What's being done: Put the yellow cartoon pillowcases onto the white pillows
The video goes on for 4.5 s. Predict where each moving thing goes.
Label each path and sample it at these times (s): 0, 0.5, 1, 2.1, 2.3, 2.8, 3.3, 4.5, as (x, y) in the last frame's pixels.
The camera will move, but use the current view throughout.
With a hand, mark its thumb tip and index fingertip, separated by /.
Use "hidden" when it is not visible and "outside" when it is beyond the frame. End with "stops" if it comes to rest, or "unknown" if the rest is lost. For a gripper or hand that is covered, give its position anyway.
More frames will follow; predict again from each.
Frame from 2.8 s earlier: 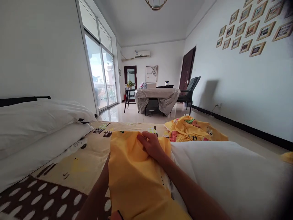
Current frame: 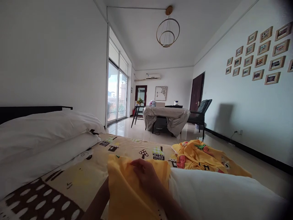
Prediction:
yellow cartoon pillowcase with pillow inside: (135, 193) (134, 189) (137, 188) (138, 188) (138, 187) (139, 188) (142, 190) (139, 190)
right hand: (135, 169)/(131, 166) (133, 171)/(129, 169) (140, 160)/(141, 163) (146, 163)/(145, 168) (147, 166)/(142, 161) (136, 164)/(131, 162) (136, 166)/(132, 162) (137, 173)/(137, 175)

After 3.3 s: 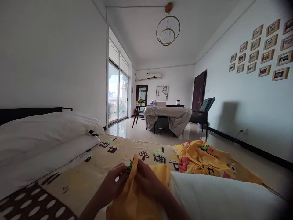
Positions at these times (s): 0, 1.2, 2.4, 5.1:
yellow cartoon pillowcase with pillow inside: (137, 199) (136, 198) outside outside
left hand: (131, 172)/(129, 180) (130, 167)/(130, 167) (127, 174)/(132, 174) (121, 173)/(128, 173)
right hand: (132, 172)/(128, 166) (134, 178)/(134, 181) (124, 172)/(135, 183) (131, 174)/(133, 183)

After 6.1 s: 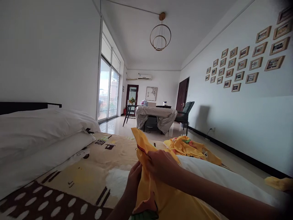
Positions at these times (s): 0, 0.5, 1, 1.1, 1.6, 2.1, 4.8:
yellow cartoon pillowcase with pillow inside: (163, 194) (165, 194) (166, 193) (166, 193) (166, 193) (167, 194) (152, 186)
right hand: (148, 159)/(152, 166) (146, 166)/(151, 171) (148, 171)/(152, 173) (149, 172)/(151, 174) (151, 170)/(153, 172) (147, 170)/(149, 170) (138, 152)/(141, 155)

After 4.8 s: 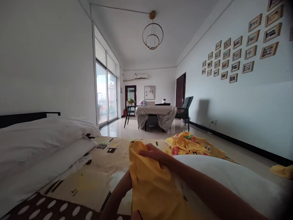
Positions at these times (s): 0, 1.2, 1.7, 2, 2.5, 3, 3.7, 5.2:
yellow cartoon pillowcase with pillow inside: (155, 188) (151, 191) (152, 191) (152, 192) (149, 189) (151, 192) (151, 193) (151, 189)
left hand: (142, 174)/(141, 165) (135, 163)/(133, 164) (134, 161)/(134, 163) (135, 159)/(136, 156) (133, 157)/(134, 156) (132, 155)/(134, 159) (135, 157)/(134, 160) (116, 159)/(119, 153)
right hand: (138, 154)/(142, 157) (140, 148)/(144, 152) (139, 150)/(140, 152) (137, 158)/(136, 160) (138, 161)/(137, 164) (138, 158)/(137, 161) (140, 160)/(138, 163) (150, 153)/(157, 164)

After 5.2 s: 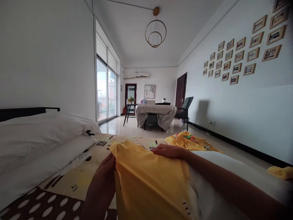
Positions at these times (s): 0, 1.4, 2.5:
yellow cartoon pillowcase with pillow inside: (153, 186) (151, 194) (158, 192)
left hand: (119, 156)/(121, 150) (130, 163)/(128, 166) (133, 155)/(131, 167)
right hand: (152, 151)/(158, 162) (126, 167)/(126, 159) (133, 137)/(134, 140)

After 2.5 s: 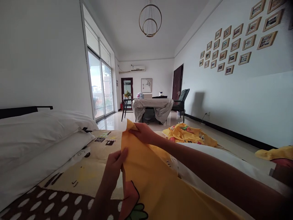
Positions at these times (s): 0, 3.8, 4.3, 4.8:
yellow cartoon pillowcase with pillow inside: (156, 182) (161, 190) (160, 191) (159, 192)
right hand: (130, 131)/(131, 134) (149, 157)/(143, 152) (147, 160)/(142, 152) (144, 158)/(142, 156)

